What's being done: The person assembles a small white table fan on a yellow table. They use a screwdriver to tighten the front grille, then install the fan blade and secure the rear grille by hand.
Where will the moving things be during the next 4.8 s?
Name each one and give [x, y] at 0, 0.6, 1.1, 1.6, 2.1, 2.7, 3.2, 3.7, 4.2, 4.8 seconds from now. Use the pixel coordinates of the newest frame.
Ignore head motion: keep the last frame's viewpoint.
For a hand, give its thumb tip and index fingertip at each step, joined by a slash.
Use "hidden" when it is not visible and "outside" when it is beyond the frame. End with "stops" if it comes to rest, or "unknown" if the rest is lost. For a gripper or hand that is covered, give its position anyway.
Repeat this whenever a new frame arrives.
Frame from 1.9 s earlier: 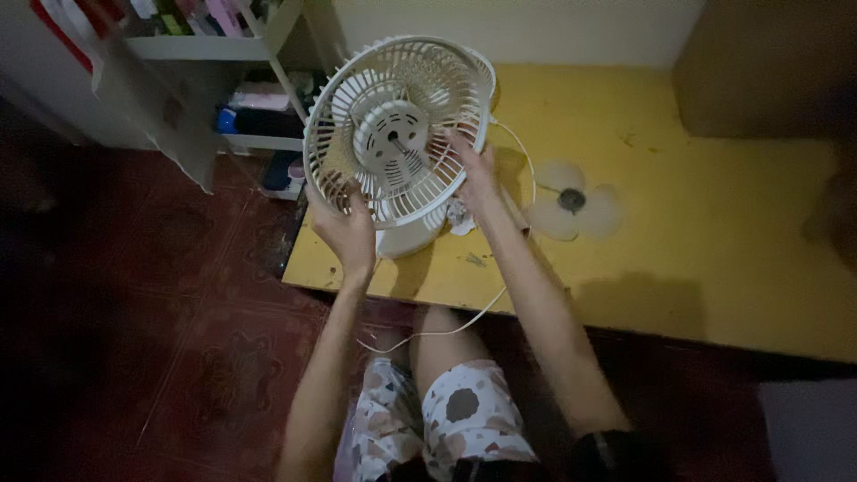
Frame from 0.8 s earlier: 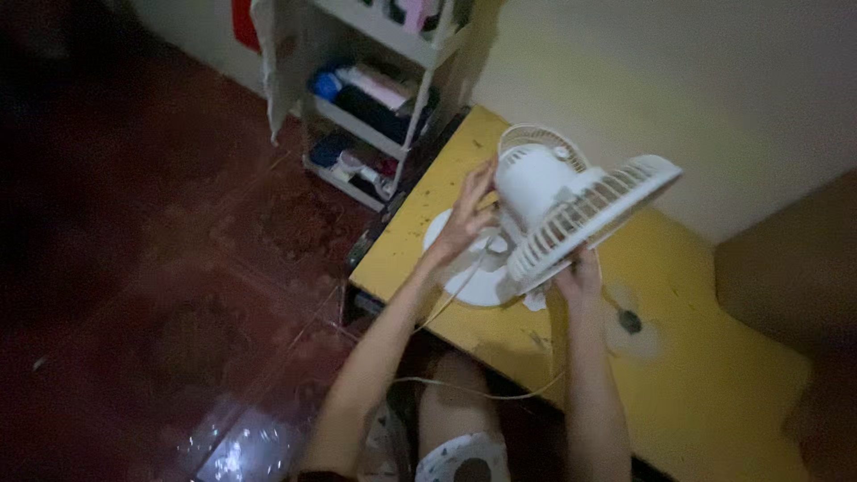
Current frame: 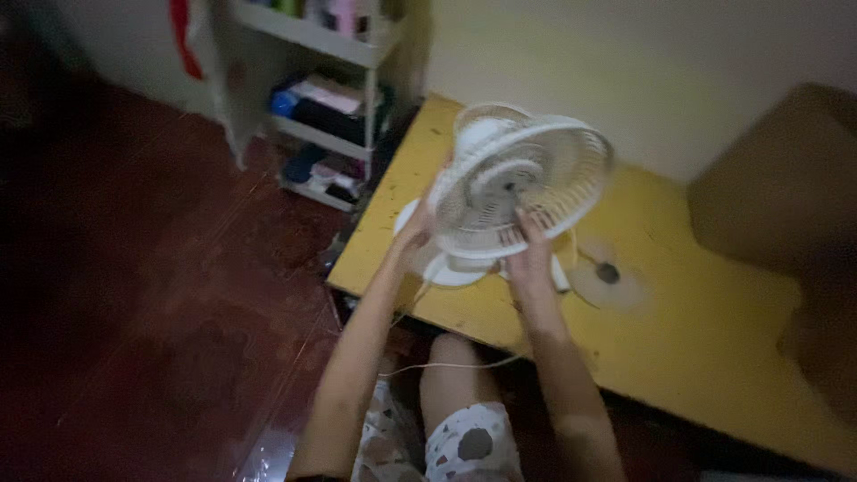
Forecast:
white table fan: [498, 194] [502, 186] [491, 188] [505, 185] [516, 188] [519, 191] stops
small metal screw: hidden hidden hidden [569, 316] [577, 297] [585, 214] [577, 205] [576, 212] hidden hidden
small metal screw: [530, 316] [530, 316] [530, 316] [530, 316] [530, 316] [530, 316] [530, 316] [534, 316] [538, 315] [554, 224]
left hand: [448, 183]/[461, 170] [491, 245]/[468, 219] [489, 223]/[467, 202] [503, 223]/[482, 206] [508, 225]/[493, 218] [508, 232]/[492, 221] [471, 138]/[467, 124] [513, 137]/[511, 131] [505, 137]/[506, 131] [502, 134]/[501, 130]
right hand: [519, 215]/[522, 200] [527, 215]/[539, 204] [522, 215]/[522, 207] [552, 315]/[559, 308] [548, 310]/[555, 284] [560, 212]/[566, 207] [566, 212]/[567, 202] [546, 229]/[550, 216] [548, 313]/[549, 304] [556, 232]/[561, 225]

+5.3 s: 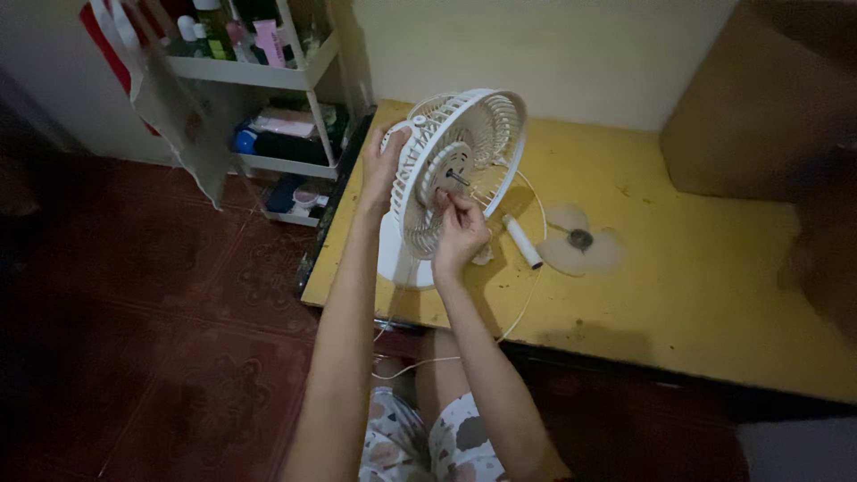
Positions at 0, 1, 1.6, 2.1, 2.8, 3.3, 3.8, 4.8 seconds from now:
left hand: [404, 131]/[406, 125] [425, 259]/[387, 245] [391, 179]/[366, 156] [361, 191]/[349, 151] [370, 130]/[403, 137] [390, 125]/[422, 129] [375, 236]/[336, 193] [423, 160]/[389, 79]
right hand: [447, 198]/[450, 196] [525, 192]/[555, 173] [501, 185]/[492, 179] [477, 202]/[479, 187] [462, 226]/[489, 205] [429, 207]/[451, 166] [515, 248]/[520, 235] [522, 256]/[526, 227]

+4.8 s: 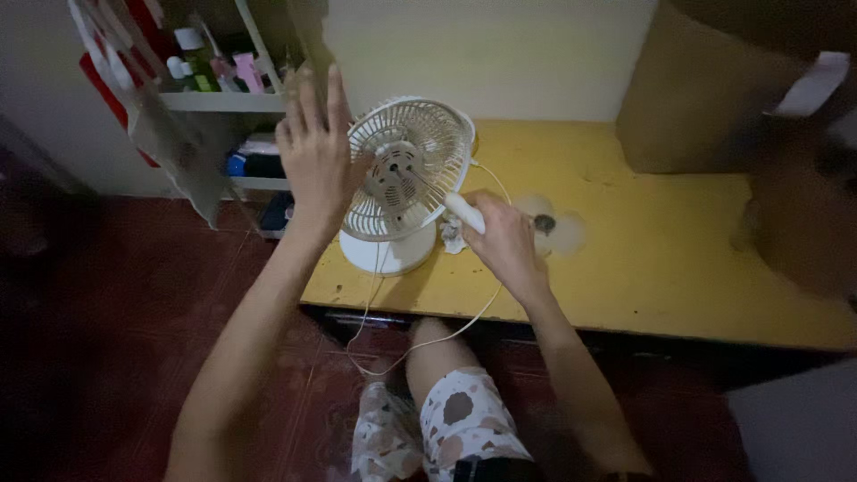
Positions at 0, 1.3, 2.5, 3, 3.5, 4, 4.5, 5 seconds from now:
white-handled screwdriver: [463, 210] [434, 196] [449, 218] [447, 220] [419, 233] [434, 217] [433, 200] [431, 199]
left hand: [376, 150]/[332, 79] [369, 115]/[393, 117] [364, 98]/[381, 104] [348, 163]/[341, 126] [333, 165]/[315, 121] [388, 209]/[379, 195] [380, 149]/[353, 97] [367, 118]/[361, 95]
right hand: [467, 224]/[469, 198] [435, 222]/[447, 212] [449, 207]/[442, 214] [441, 214]/[437, 212] [414, 216]/[413, 214] [425, 225]/[434, 207] [434, 216]/[445, 200] [428, 207]/[441, 191]

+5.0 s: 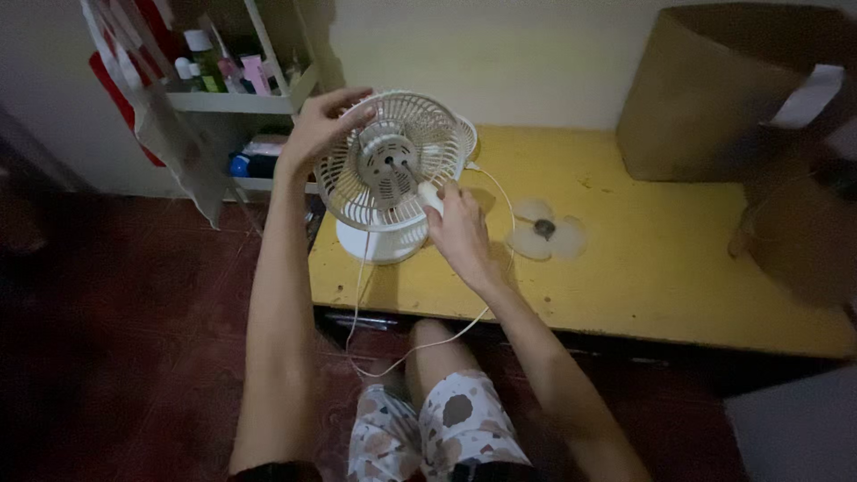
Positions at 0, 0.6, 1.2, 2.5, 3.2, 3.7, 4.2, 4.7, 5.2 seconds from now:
white table fan: [388, 166] [394, 162] [390, 160] [398, 164] [424, 162] [420, 162] [424, 159] [430, 154] [428, 154]
white-handled screwdriver: [431, 197] [432, 194] [428, 187] [513, 220] [512, 197] [456, 232] [453, 213] [458, 187] [463, 182]
left hand: [370, 116]/[365, 94] [351, 174]/[340, 145] [346, 174]/[337, 144] [405, 249]/[381, 205] [423, 250]/[400, 217] [392, 202]/[367, 173] [428, 210]/[414, 183] [439, 217]/[417, 187] [438, 215]/[424, 194]
right hand: [428, 206]/[441, 190] [431, 207]/[442, 215] [428, 204]/[434, 198] [490, 229]/[499, 222] [493, 204]/[517, 186] [454, 232]/[460, 230] [451, 208]/[456, 205] [450, 207]/[470, 178] [464, 190]/[465, 194]

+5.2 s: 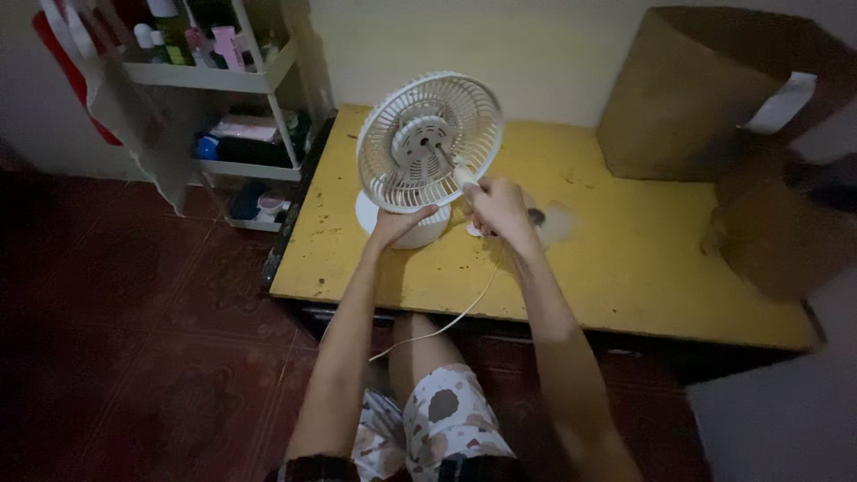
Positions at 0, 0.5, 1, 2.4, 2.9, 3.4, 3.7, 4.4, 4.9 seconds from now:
white-handled screwdriver: [467, 181] [474, 219] [472, 197] [470, 177] [461, 183] [473, 190] [457, 183] [475, 189] [465, 179]
left hand: [434, 213]/[418, 191] [388, 156]/[355, 95] [381, 131]/[383, 103] [390, 103]/[401, 101] [393, 114]/[398, 102] [400, 113]/[409, 105] stops
right hand: [469, 189]/[468, 194] [469, 228]/[478, 210] [468, 208]/[479, 189] [464, 190]/[474, 189] [462, 197]/[461, 195] [466, 209]/[475, 181] [468, 202]/[473, 178] [474, 203]/[483, 174] [469, 193]/[475, 185]

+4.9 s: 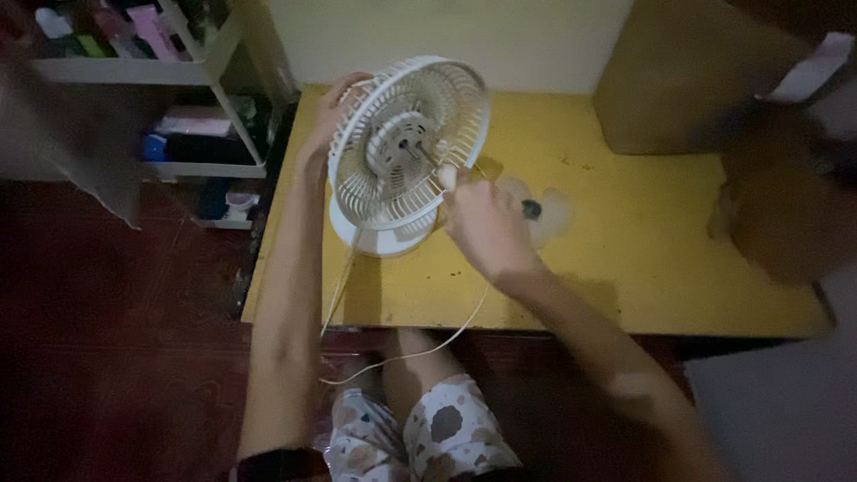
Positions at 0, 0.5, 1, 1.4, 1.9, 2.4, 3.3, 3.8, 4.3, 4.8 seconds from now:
white table fan: [402, 153] [396, 146] [399, 154] [399, 152] [371, 141] [383, 151] [389, 147] [391, 147] [388, 156] [404, 149]
white-handled screwdriver: [449, 178] [463, 186] [452, 193] [481, 204] [495, 224] [432, 218] [426, 209] [424, 210] [456, 228] [512, 137]
left hand: [364, 87]/[371, 81] [359, 80]/[369, 71] [363, 89]/[372, 77] [365, 97]/[375, 78] [346, 82]/[353, 71] [353, 94]/[365, 83] [354, 90]/[372, 84] [358, 91]/[379, 86] [325, 135]/[344, 124] [398, 234]/[369, 214]
right hand: [455, 196]/[462, 184] [462, 222]/[473, 183] [464, 220]/[471, 186] [481, 184]/[473, 200] [503, 252]/[503, 216] [437, 241]/[440, 205] [427, 229]/[434, 194] [428, 229]/[432, 195] [457, 252]/[464, 232] [483, 146]/[487, 131]

